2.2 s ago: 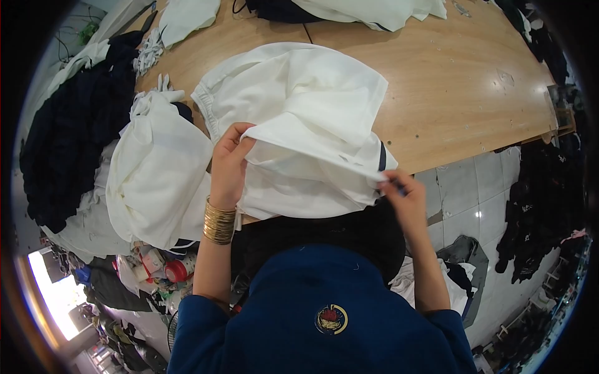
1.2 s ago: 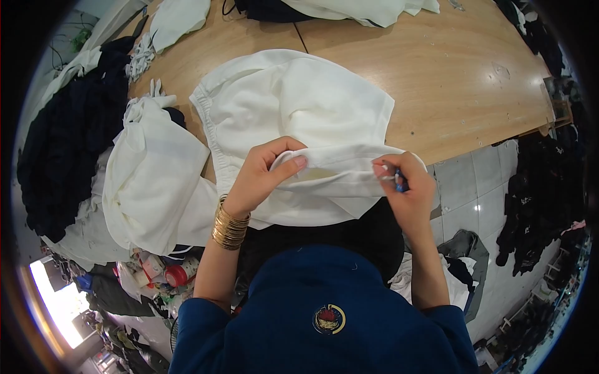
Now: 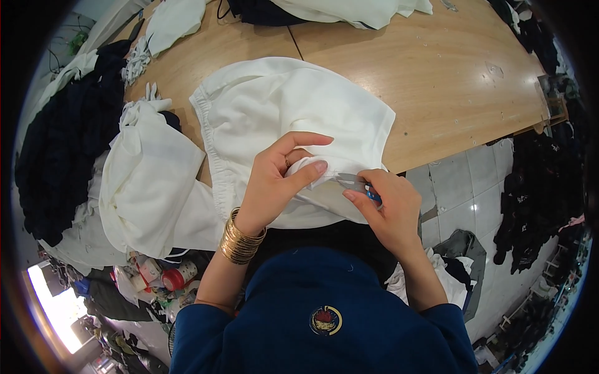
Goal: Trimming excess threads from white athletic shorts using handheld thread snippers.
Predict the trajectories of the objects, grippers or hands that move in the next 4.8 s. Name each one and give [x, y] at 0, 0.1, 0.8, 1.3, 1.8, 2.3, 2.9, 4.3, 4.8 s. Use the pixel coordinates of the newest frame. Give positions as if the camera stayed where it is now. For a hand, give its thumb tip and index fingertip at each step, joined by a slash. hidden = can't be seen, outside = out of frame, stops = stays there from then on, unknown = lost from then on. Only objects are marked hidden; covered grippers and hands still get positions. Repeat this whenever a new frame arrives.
white athletic shorts with navy stripe: [290, 134] [292, 134] [293, 133] [293, 133] [293, 135] [294, 136] [295, 137] [293, 146] [295, 147]
blue-handled thread snippers: [361, 186] [362, 185] [365, 184] [368, 182] [367, 185] [365, 186] [359, 187] [385, 204] [372, 198]
left hand: [324, 168]/[326, 141] [324, 167]/[326, 141] [327, 168]/[328, 141] [325, 171]/[327, 140] [319, 166]/[324, 140] [317, 163]/[321, 140] [320, 164]/[323, 142] [319, 184]/[328, 171] [325, 191]/[331, 177]
right hand: [346, 193]/[363, 180] [347, 193]/[364, 180] [349, 189]/[367, 181] [352, 186]/[370, 180] [350, 193]/[368, 178] [351, 192]/[369, 177] [345, 193]/[364, 181] [363, 209]/[370, 191] [358, 204]/[375, 190]

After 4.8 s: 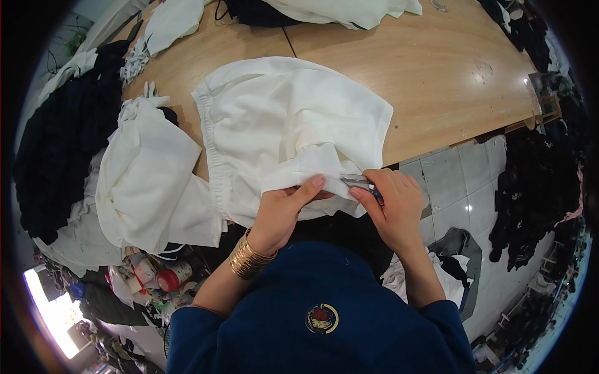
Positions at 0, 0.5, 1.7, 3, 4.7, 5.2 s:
white athletic shorts with navy stripe: [289, 137] [291, 138] [292, 137] [273, 139] stops
blue-handled thread snippers: [364, 185] [366, 186] [363, 188] [356, 149] [324, 152] [332, 158]
left hand: [319, 178]/[324, 166] [321, 181]/[327, 169] [320, 181]/[330, 173] [254, 123]/[273, 121] [295, 139]/[298, 148] [291, 135]/[296, 139]
right hand: [351, 191]/[367, 177] [352, 193]/[369, 182] [350, 195]/[366, 182] [339, 153]/[338, 137] [324, 161]/[324, 134] [322, 169]/[338, 152]

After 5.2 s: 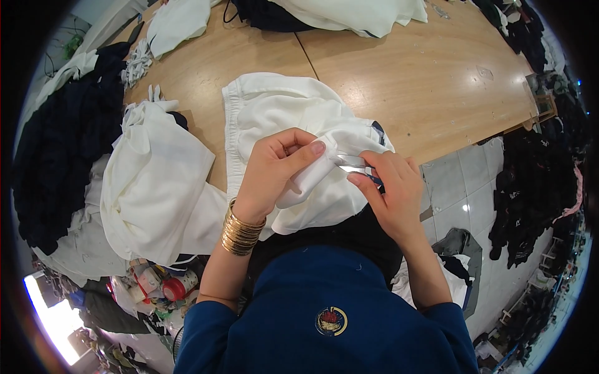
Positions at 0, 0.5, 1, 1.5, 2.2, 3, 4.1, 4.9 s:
blue-handled thread snippers: [358, 166] [355, 170] [354, 168] [355, 167] [378, 169] [360, 165] [384, 170] [352, 224]
left hand: [320, 144]/[323, 148] [321, 146]/[322, 150] [322, 148]/[321, 133] [318, 148]/[315, 122] [316, 151]/[313, 125] [323, 155]/[314, 124] [314, 192]/[320, 182] [324, 180]/[326, 187]
right hand: [349, 178]/[364, 161] [345, 180]/[359, 163] [345, 177]/[359, 160] [346, 175]/[360, 159] [349, 169]/[359, 155] [347, 175]/[361, 161] [362, 165]/[370, 158] [353, 207]/[333, 192]

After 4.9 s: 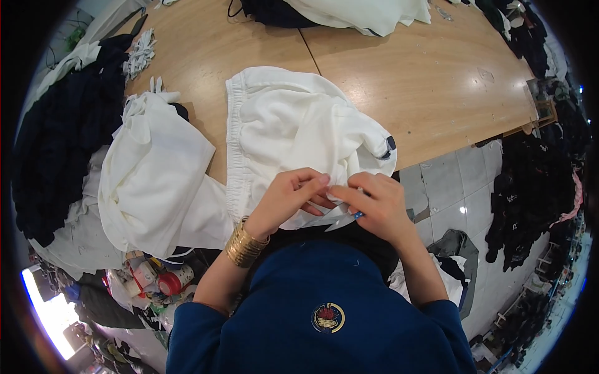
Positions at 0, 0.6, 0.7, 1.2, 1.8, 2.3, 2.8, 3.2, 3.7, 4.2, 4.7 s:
white athletic shorts with navy stripe: [303, 145] [304, 145] [305, 145] [305, 145] [308, 145] [308, 144] [308, 144] [308, 144] [308, 144] [305, 151] [320, 157]
blue-handled thread snippers: [350, 219] [364, 213] [366, 217] [413, 182] [375, 189] [371, 186] [375, 176] [364, 175] [368, 172] [435, 169] [418, 160]
left hand: [322, 175]/[324, 181] [300, 151]/[315, 142] [299, 150]/[315, 141] [293, 151]/[311, 141] [338, 177]/[325, 145] [334, 166]/[336, 160] [328, 163]/[331, 154] [330, 163]/[329, 159] [332, 165]/[331, 162] [263, 155]/[262, 146] [373, 137]/[365, 138]
right hand: [351, 202]/[332, 186] [360, 198]/[358, 181] [361, 199]/[357, 183] [391, 173]/[396, 162] [358, 189]/[352, 170] [356, 181]/[355, 170] [363, 182]/[374, 167] [355, 185]/[369, 167] [357, 180]/[371, 164] [419, 159]/[421, 156] [396, 160]/[391, 156]

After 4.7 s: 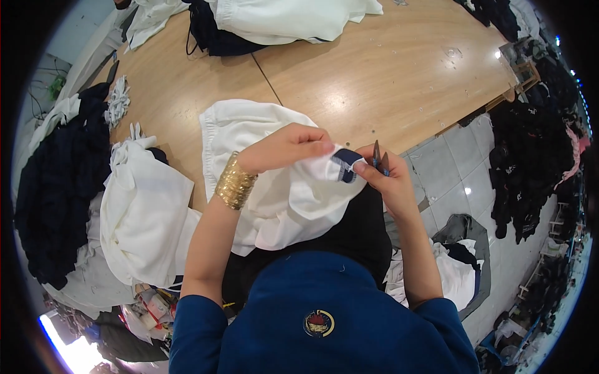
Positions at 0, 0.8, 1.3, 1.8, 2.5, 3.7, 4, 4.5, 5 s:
white athletic shorts with navy stripe: [281, 176] [284, 181] [286, 181] [286, 180] [286, 180] [296, 171] [295, 167] [319, 180] [341, 198]
blue-handled thread snippers: [380, 160] [367, 174] [354, 175] [354, 174] [355, 174] [452, 136] [428, 145] [358, 161] [516, 152]
left hand: [329, 146]/[324, 149] [326, 161]/[328, 171] [330, 160]/[332, 168] [331, 159]/[332, 166] [329, 160]/[331, 168] [261, 194]/[266, 193] [222, 162]/[215, 154] [318, 196]/[311, 169] [254, 129]/[270, 118]
right hand: [356, 165]/[351, 161] [352, 183]/[366, 163] [345, 185]/[362, 165] [346, 184]/[362, 164] [346, 182]/[362, 167] [427, 131]/[422, 132] [414, 139]/[413, 136] [330, 166]/[330, 150] [478, 157]/[466, 120]

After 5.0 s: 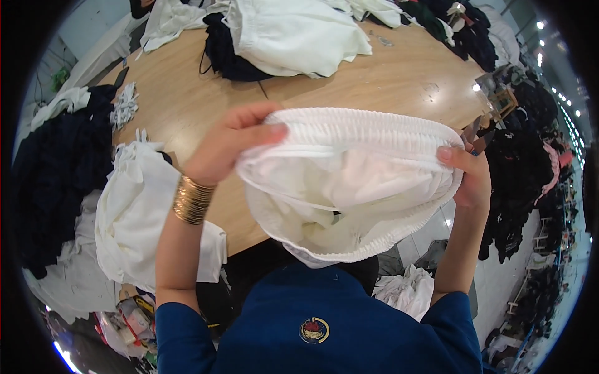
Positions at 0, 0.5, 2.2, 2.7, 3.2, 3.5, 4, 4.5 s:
white athletic shorts with navy stripe: [344, 182] [345, 186] [326, 201] [325, 197] [321, 197] [311, 189] [293, 157] [298, 172]
blue-handled thread snippers: [473, 145] [475, 153] hidden hidden [520, 205] [361, 207] [379, 183] [357, 210]
left hand: [281, 129]/[291, 125] [286, 116]/[285, 125] [284, 189]/[297, 172] [278, 185]/[289, 163] [269, 188]/[276, 168] [254, 169]/[257, 140] [211, 147]/[213, 127] [249, 213]/[242, 195]
right hand: [442, 152]/[433, 129] [440, 168]/[434, 143] unknown

